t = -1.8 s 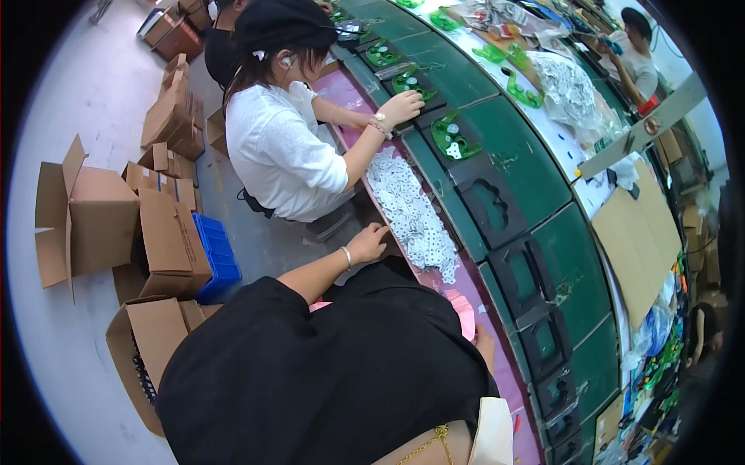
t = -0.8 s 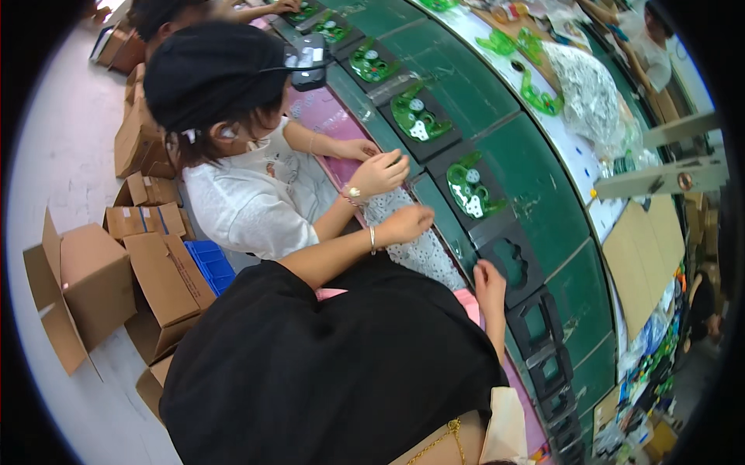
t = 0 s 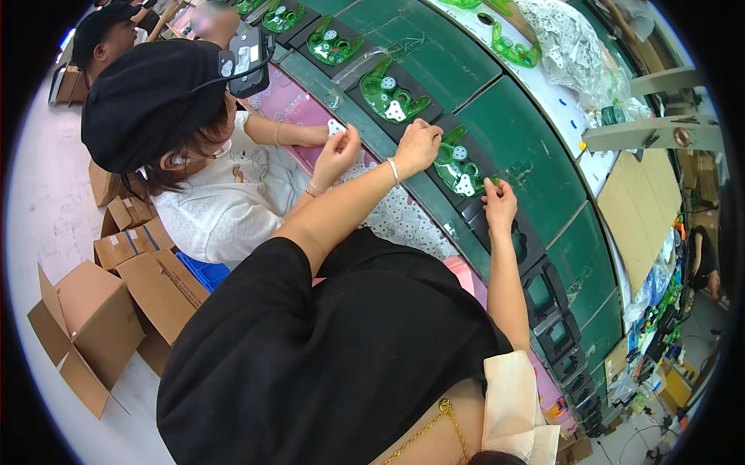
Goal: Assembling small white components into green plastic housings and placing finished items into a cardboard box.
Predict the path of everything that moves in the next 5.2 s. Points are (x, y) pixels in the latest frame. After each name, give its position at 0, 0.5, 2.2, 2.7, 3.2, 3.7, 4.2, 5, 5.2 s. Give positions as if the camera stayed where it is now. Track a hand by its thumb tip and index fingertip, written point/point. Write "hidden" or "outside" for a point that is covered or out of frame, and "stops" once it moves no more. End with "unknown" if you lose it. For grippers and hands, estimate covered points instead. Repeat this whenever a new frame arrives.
green translucent controller housing stack: (461, 166) (466, 176) (421, 124) (427, 129) (438, 138) (392, 91) (374, 79) (378, 82) (385, 85)
left hand: (440, 139)/(440, 134) (448, 147)/(446, 143) (403, 95)/(400, 88) (413, 100)/(405, 93) (429, 105)/(421, 102) (377, 61)/(378, 65) (362, 53)/(364, 54) stops
right hand: (487, 182)/(491, 182) (482, 185)/(502, 187) (458, 130)/(456, 136) (464, 137)/(465, 144) (478, 154)/(479, 149) (434, 97)/(433, 97) (413, 82)/(414, 84) (420, 84)/(425, 85) (429, 85)/(434, 85)

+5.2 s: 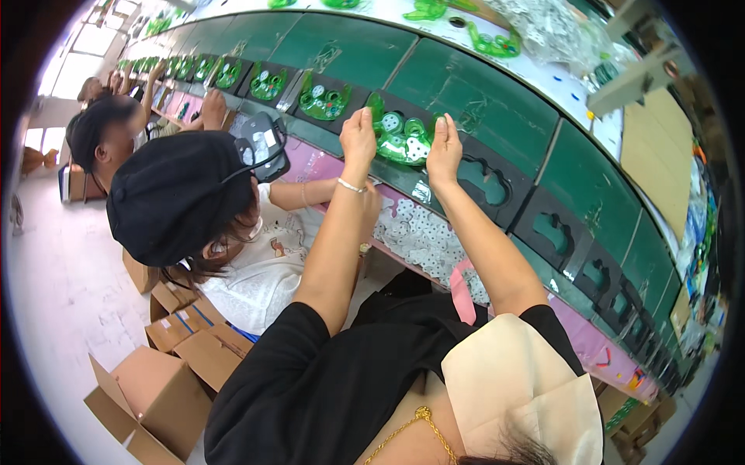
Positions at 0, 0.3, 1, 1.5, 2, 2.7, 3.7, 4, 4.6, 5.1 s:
green translucent controller housing stack: (402, 135) (470, 181) (565, 400) (568, 415) (567, 407) (560, 393) (560, 391) (563, 385) stops
left hand: (368, 111)/(370, 111) (455, 151)/(457, 152) (588, 393)/(584, 389) (585, 409)/(583, 405) (579, 402)/(579, 397) (571, 389)/(571, 386) (568, 392)/(574, 384) (566, 401)/(569, 394) (528, 382)/(523, 382) (484, 375)/(477, 376)
right hand: (443, 122)/(446, 118) (528, 189)/(529, 179) (568, 423)/(569, 414) (567, 432)/(567, 425) (565, 418)/(566, 414) (558, 404)/(559, 400) (560, 398)/(558, 394) (559, 405)/(558, 403) (527, 436)/(528, 433) (556, 399)/(556, 394)

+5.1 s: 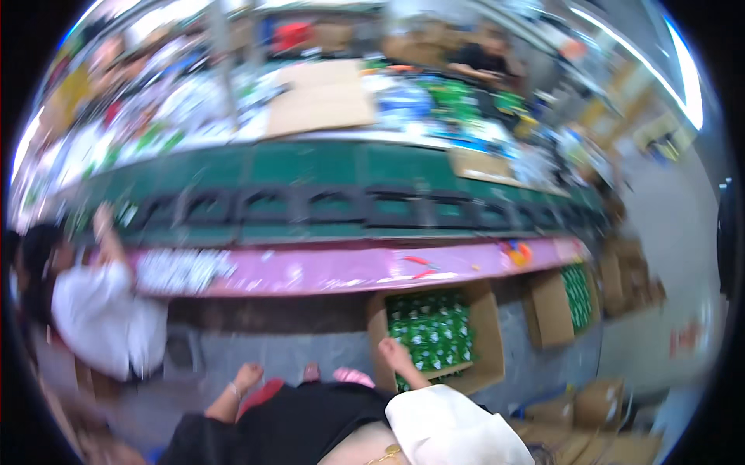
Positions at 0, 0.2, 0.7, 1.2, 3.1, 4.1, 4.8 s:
left hand: (267, 368)/(267, 374) (273, 380)/(274, 381) (150, 314)/(90, 212) (74, 212)/(80, 122) unknown
right hand: (384, 347)/(386, 345) (366, 353)/(366, 346) (334, 290)/(333, 281) (303, 282)/(306, 276) (293, 282)/(301, 279) (285, 277)/(290, 275) (292, 277)/(298, 272)

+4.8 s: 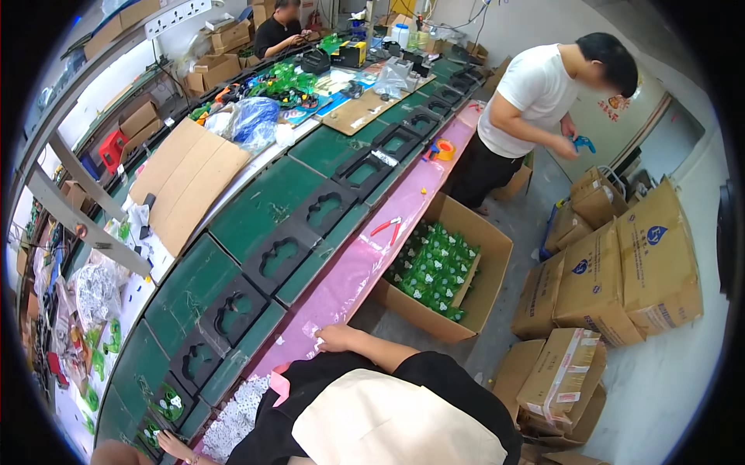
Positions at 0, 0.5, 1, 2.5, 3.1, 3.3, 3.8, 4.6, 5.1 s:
green translucent controller housing stack: (170, 402) (170, 402) (170, 402) (188, 407) (187, 407) (187, 406) (187, 404) (183, 409) (192, 399)
left hand: (166, 428)/(159, 427) (236, 394)/(222, 381) (290, 446)/(280, 440) (185, 411)/(186, 411) (187, 407)/(186, 410) (187, 407)/(185, 409) (188, 405)/(186, 407) (214, 422)/(200, 411) (190, 403)/(187, 401)
right hand: (323, 348)/(321, 339) (338, 347)/(334, 340) (278, 384)/(271, 379) (194, 374)/(199, 369) (200, 390)/(194, 367) (202, 389)/(194, 365) (203, 389)/(195, 363) (180, 419)/(173, 416) (199, 363)/(202, 355)

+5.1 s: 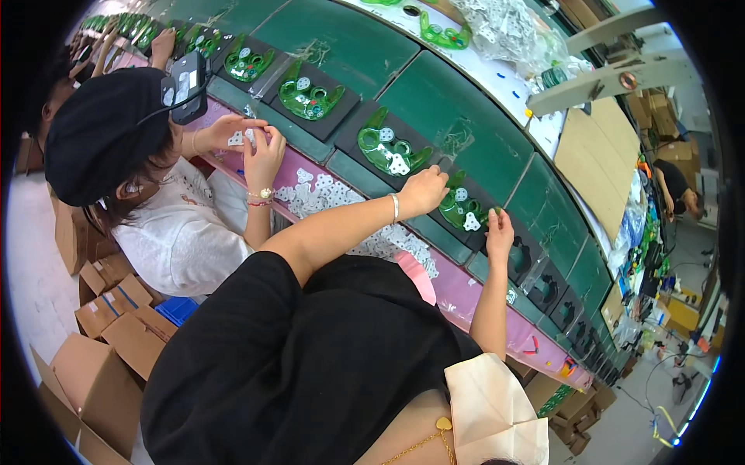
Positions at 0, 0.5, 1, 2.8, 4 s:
green translucent controller housing stack: (463, 208) (463, 207) (416, 165) (438, 192) (425, 149)
left hand: (444, 191)/(441, 181) (443, 183)/(436, 179) (394, 140)/(388, 137) (421, 169)/(415, 158) (401, 119)/(392, 109)
right hand: (493, 210)/(495, 209) (498, 211)/(495, 210) (451, 171)/(451, 172) (473, 201)/(470, 196) (469, 159)/(464, 156)

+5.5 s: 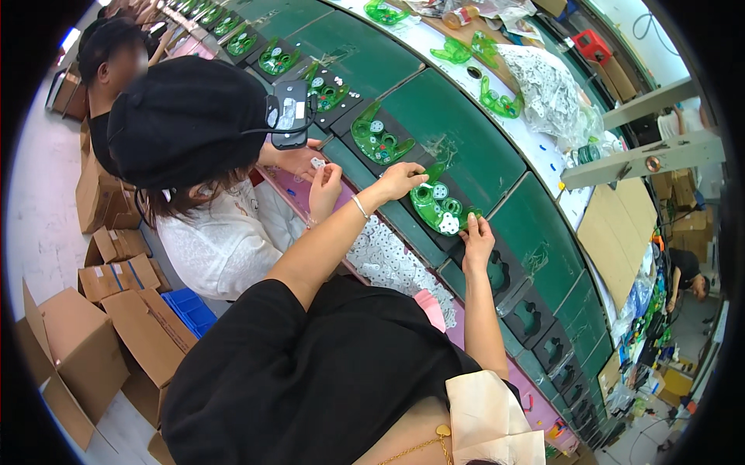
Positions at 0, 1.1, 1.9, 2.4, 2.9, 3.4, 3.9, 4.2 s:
green translucent controller housing stack: (441, 206) (479, 244) (488, 439) (482, 449) (457, 437) (449, 429) (447, 422) (444, 420)
left hand: (425, 179)/(422, 174) (465, 216)/(464, 212) (505, 428)/(503, 424) (496, 445)/(496, 441) (465, 443)/(466, 439) (454, 436)/(454, 433) (451, 429)/(452, 426) (449, 427)/(449, 425)
right hand: (473, 216)/(470, 213) (514, 260)/(511, 253) (485, 454)/(486, 450) (468, 459)/(470, 454) (445, 441)/(445, 435) (437, 431)/(439, 428) (436, 424)/(439, 420) (434, 424)/(437, 419)

